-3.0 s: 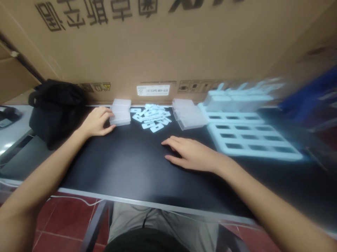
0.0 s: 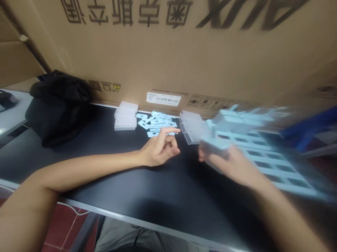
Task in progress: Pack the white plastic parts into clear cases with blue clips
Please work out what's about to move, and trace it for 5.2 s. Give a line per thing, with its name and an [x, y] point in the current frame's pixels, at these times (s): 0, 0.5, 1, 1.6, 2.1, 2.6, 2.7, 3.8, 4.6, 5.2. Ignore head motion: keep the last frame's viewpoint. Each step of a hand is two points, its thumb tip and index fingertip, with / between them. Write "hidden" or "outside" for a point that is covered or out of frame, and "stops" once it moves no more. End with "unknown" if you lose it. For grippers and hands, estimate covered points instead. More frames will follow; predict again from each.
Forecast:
clear popsicle mold case: [216, 154] [196, 159] [187, 165] [195, 142] [170, 116] [207, 107] [206, 111] [195, 115] stops
blue slotted mold lid: [215, 143] [190, 153] [181, 158] [189, 137] [166, 116] hidden hidden hidden hidden hidden
blue popsicle stick: [211, 130] [182, 134] [165, 112] hidden hidden hidden hidden hidden hidden hidden
left hand: [178, 153]/[179, 134] [173, 124]/[172, 129] [159, 123]/[163, 116] [173, 160]/[169, 156] [174, 163]/[168, 160] [174, 163]/[168, 160] [174, 162]/[168, 160] [174, 161]/[167, 160] stops
right hand: [205, 154]/[204, 155] [186, 167]/[187, 164] [173, 168]/[185, 166] [178, 144]/[188, 141] [159, 122]/[171, 114] [199, 113]/[205, 99] [200, 116]/[203, 103] unknown

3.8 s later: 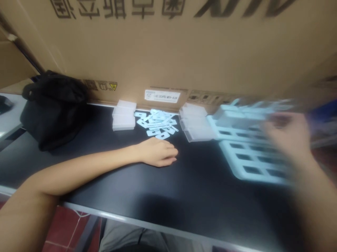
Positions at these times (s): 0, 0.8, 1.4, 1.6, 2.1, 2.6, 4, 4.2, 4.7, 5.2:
clear popsicle mold case: [245, 122] [247, 124] [250, 124] [248, 123] [249, 122] [270, 120] [186, 160] [185, 159] [183, 164] [183, 161]
blue slotted mold lid: [251, 115] [252, 115] [254, 116] [252, 115] [254, 113] [289, 103] [174, 152] [173, 150] [169, 150] hidden
left hand: [174, 159]/[167, 158] [173, 158]/[165, 157] [173, 158]/[165, 157] [173, 158]/[165, 157] [173, 158]/[166, 157] [180, 151]/[175, 147] [185, 162]/[186, 145] [180, 156]/[182, 144] [168, 138]/[169, 137] [166, 142]/[163, 142]

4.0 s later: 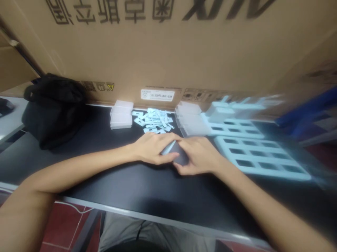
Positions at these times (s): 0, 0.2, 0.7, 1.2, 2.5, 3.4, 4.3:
clear popsicle mold case: [180, 154] [179, 153] [177, 157] [177, 156] [211, 116] [188, 111] [188, 111]
left hand: [179, 155]/[180, 140] [173, 150]/[176, 140] [163, 134]/[164, 134] [162, 139]/[160, 139] [165, 146]/[168, 144] [165, 147]/[169, 144] [165, 146]/[166, 145]
right hand: [175, 160]/[176, 149] [175, 159]/[173, 145] [180, 164]/[186, 157] [176, 161]/[185, 156] [205, 122]/[211, 101] [202, 115]/[202, 104] [230, 113]/[264, 108]

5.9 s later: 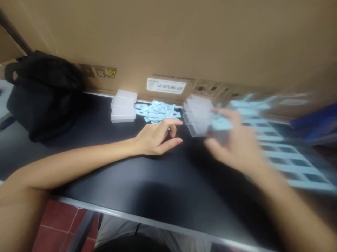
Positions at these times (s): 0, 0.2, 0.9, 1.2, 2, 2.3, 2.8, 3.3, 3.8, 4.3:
clear popsicle mold case: [223, 134] [188, 151] [184, 153] [180, 157] [236, 115] [180, 105] [172, 105] [232, 120] [214, 122] [213, 121]
blue slotted mold lid: [221, 123] [183, 145] [177, 149] [173, 154] [222, 107] [173, 101] [164, 105] hidden hidden hidden
blue popsicle stick: [216, 112] [178, 134] [167, 97] hidden hidden hidden hidden hidden hidden hidden
left hand: [181, 142]/[181, 127] [180, 145]/[176, 132] [162, 97]/[163, 99] [157, 111]/[163, 111] [176, 174]/[169, 170] [175, 166]/[172, 162] [174, 164]/[171, 161] [174, 163]/[171, 160] stops
right hand: [209, 135]/[211, 111] [186, 154]/[176, 132] [183, 158]/[172, 138] [176, 160]/[168, 143] [207, 117]/[222, 109] [168, 109]/[181, 100] [162, 108]/[176, 95] [219, 123]/[224, 106] [206, 131]/[207, 117] [206, 129]/[205, 117]

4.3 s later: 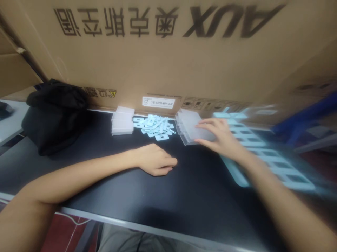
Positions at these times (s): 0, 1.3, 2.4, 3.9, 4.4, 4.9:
clear popsicle mold case: hidden [220, 126] [220, 124] [238, 122] [199, 93] [180, 104]
blue slotted mold lid: hidden [225, 119] [225, 117] [246, 114] [194, 88] [173, 101]
right hand: [196, 139]/[194, 128] [210, 130]/[222, 134] [209, 125]/[221, 129] [225, 122]/[233, 119] [189, 100]/[198, 88] [167, 108]/[181, 102]

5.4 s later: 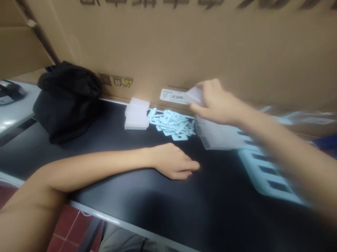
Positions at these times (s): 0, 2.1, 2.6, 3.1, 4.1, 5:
clear popsicle mold case: [196, 97] [214, 119] [214, 119] [214, 119] hidden hidden
clear popsicle mold case: hidden [272, 128] [285, 123] [254, 118] [196, 108] [145, 104]
blue slotted mold lid: hidden [280, 119] [295, 112] [256, 110] [190, 105] hidden
left hand: [189, 174]/[187, 171] [123, 112]/[123, 113] [122, 113]/[122, 112] [123, 112]/[120, 109] [121, 110]/[119, 109] [122, 113]/[122, 111]
right hand: [187, 104]/[195, 87] [260, 127]/[265, 135] [263, 124]/[291, 122] unknown

